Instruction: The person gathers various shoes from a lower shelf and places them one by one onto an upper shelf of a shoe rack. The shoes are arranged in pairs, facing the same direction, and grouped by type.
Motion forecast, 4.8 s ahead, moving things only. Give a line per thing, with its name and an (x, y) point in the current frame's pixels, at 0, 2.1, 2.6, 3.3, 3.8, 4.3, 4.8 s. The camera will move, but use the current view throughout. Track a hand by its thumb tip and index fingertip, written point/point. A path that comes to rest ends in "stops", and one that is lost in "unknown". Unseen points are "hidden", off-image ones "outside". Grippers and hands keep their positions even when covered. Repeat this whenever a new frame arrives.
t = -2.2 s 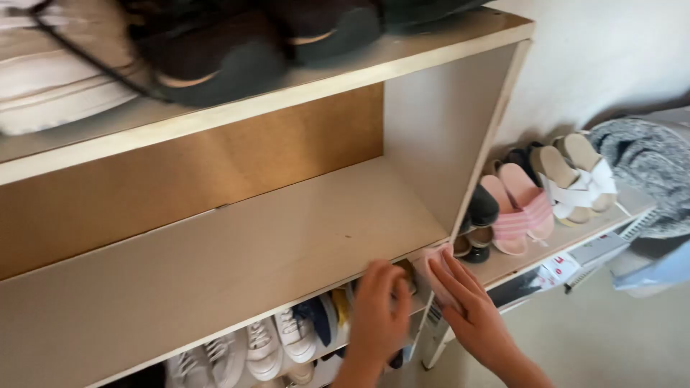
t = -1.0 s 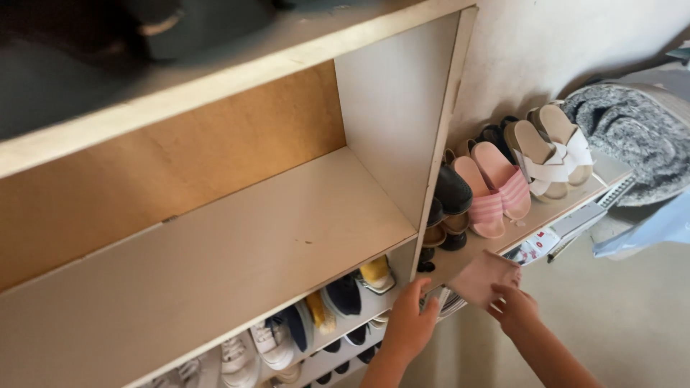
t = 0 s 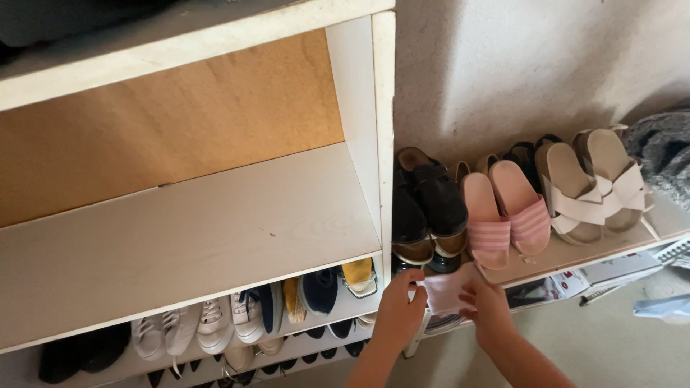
pale pink cloth: (450, 290) (468, 285) (440, 289) stops
white cross-strap sandal: (570, 194) (570, 194) (569, 190) (489, 295) (103, 321) outside outside
left hand: (421, 288)/(426, 276) (462, 259)/(463, 254) (481, 268)/(488, 263) (500, 343)/(502, 290) (209, 362)/(226, 323) outside outside
right hand: (471, 281)/(471, 283) (579, 223)/(595, 236) (597, 231)/(604, 231) (550, 307)/(532, 273) (244, 321)/(241, 308) (43, 346)/(42, 337) (57, 312)/(66, 293)

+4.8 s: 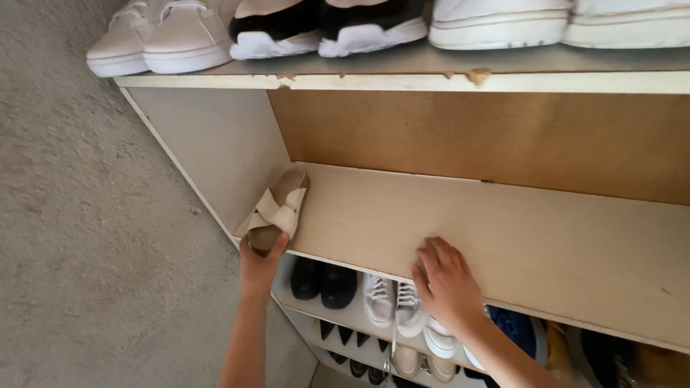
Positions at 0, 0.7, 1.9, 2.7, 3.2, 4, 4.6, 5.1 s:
white cross-strap sandal: (276, 210) (274, 195) stops
left hand: (282, 235)/(248, 234) (281, 223)/(242, 219) (533, 284)/(528, 246) outside outside outside outside outside
right hand: (416, 268)/(419, 254) (417, 270)/(423, 252) (564, 311)/(573, 268) outside outside outside outside outside

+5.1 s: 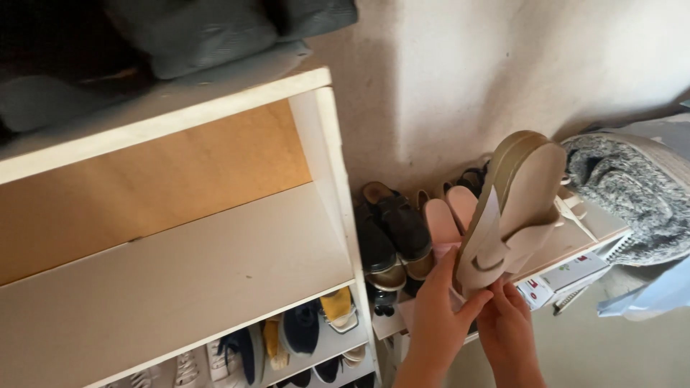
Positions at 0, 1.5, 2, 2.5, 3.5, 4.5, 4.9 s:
white cross-strap sandal: (509, 216) outside outside outside outside outside outside
left hand: (487, 292)/(456, 246) outside outside outside outside (282, 335)/(277, 296) (392, 305)/(385, 271)
right hand: (499, 277)/(486, 271) (139, 329)/(137, 310) (147, 328)/(160, 300) (149, 327)/(163, 301) (160, 325)/(165, 300) (324, 333)/(323, 295) (440, 295)/(442, 264)

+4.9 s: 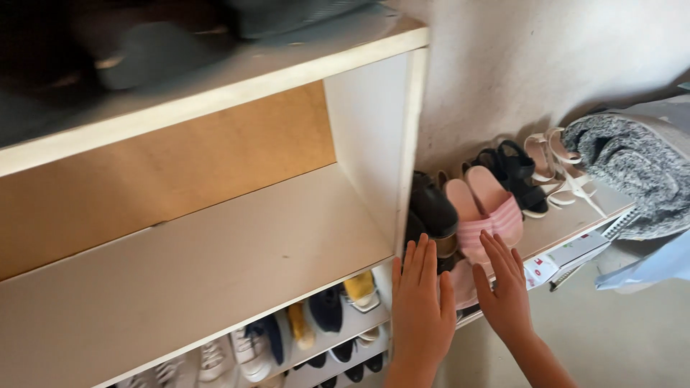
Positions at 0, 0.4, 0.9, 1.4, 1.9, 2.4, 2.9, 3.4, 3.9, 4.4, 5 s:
pink striped slide: (469, 221) (469, 221) (462, 224) (479, 214) (491, 228) (388, 272) (136, 330) outside outside outside outside
left hand: (444, 275)/(433, 242) (473, 247)/(456, 222) (468, 242)/(450, 219) (478, 249)/(461, 226) (471, 280)/(470, 266) (369, 326)/(365, 306) outside/(125, 382) outside outside outside outside
right hand: (479, 266)/(480, 237) (498, 232)/(490, 220) (477, 229)/(477, 231) (494, 222)/(496, 224) (518, 258)/(514, 255) (429, 320)/(422, 298) (235, 313)/(225, 296) (148, 353)/(152, 309) (155, 345)/(155, 306) stops

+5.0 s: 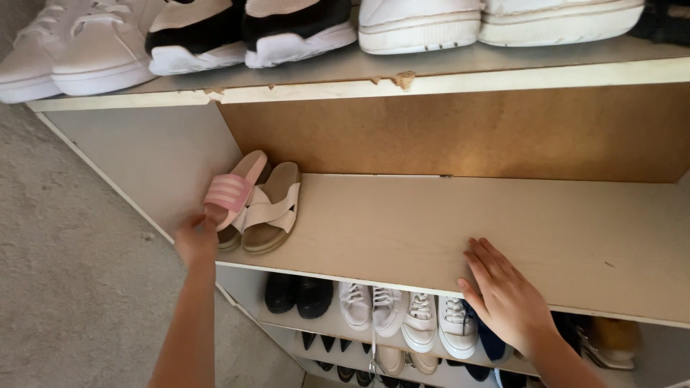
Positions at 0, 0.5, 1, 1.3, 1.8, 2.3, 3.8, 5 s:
pink striped slide: outside outside outside outside outside outside outside (354, 218)
left hand: (207, 218)/(204, 217) (358, 234)/(358, 221) outside/(680, 276) outside outside outside outside (340, 252)/(343, 244)
right hand: (461, 284)/(468, 253) (488, 279)/(489, 245) outside outside outside outside outside (495, 274)/(501, 238)

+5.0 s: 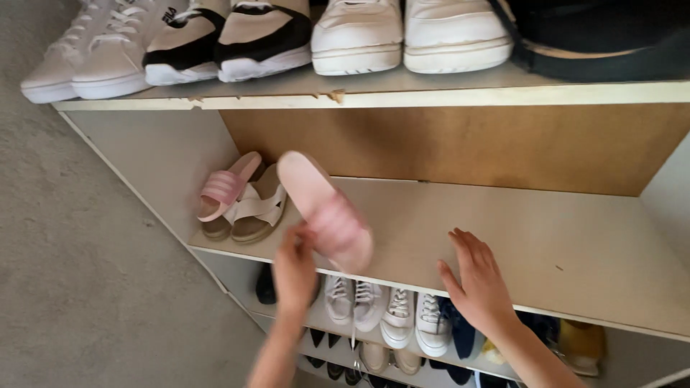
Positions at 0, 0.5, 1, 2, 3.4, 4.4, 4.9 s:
pink striped slide: (326, 212) (257, 187) stops
left hand: (305, 240)/(309, 233) (235, 181)/(241, 180) (232, 178)/(243, 173) (445, 258)/(436, 227) outside outside outside
right hand: (440, 265)/(451, 234) (430, 269)/(444, 240) (430, 268)/(444, 238) (486, 273)/(488, 241) outside outside outside

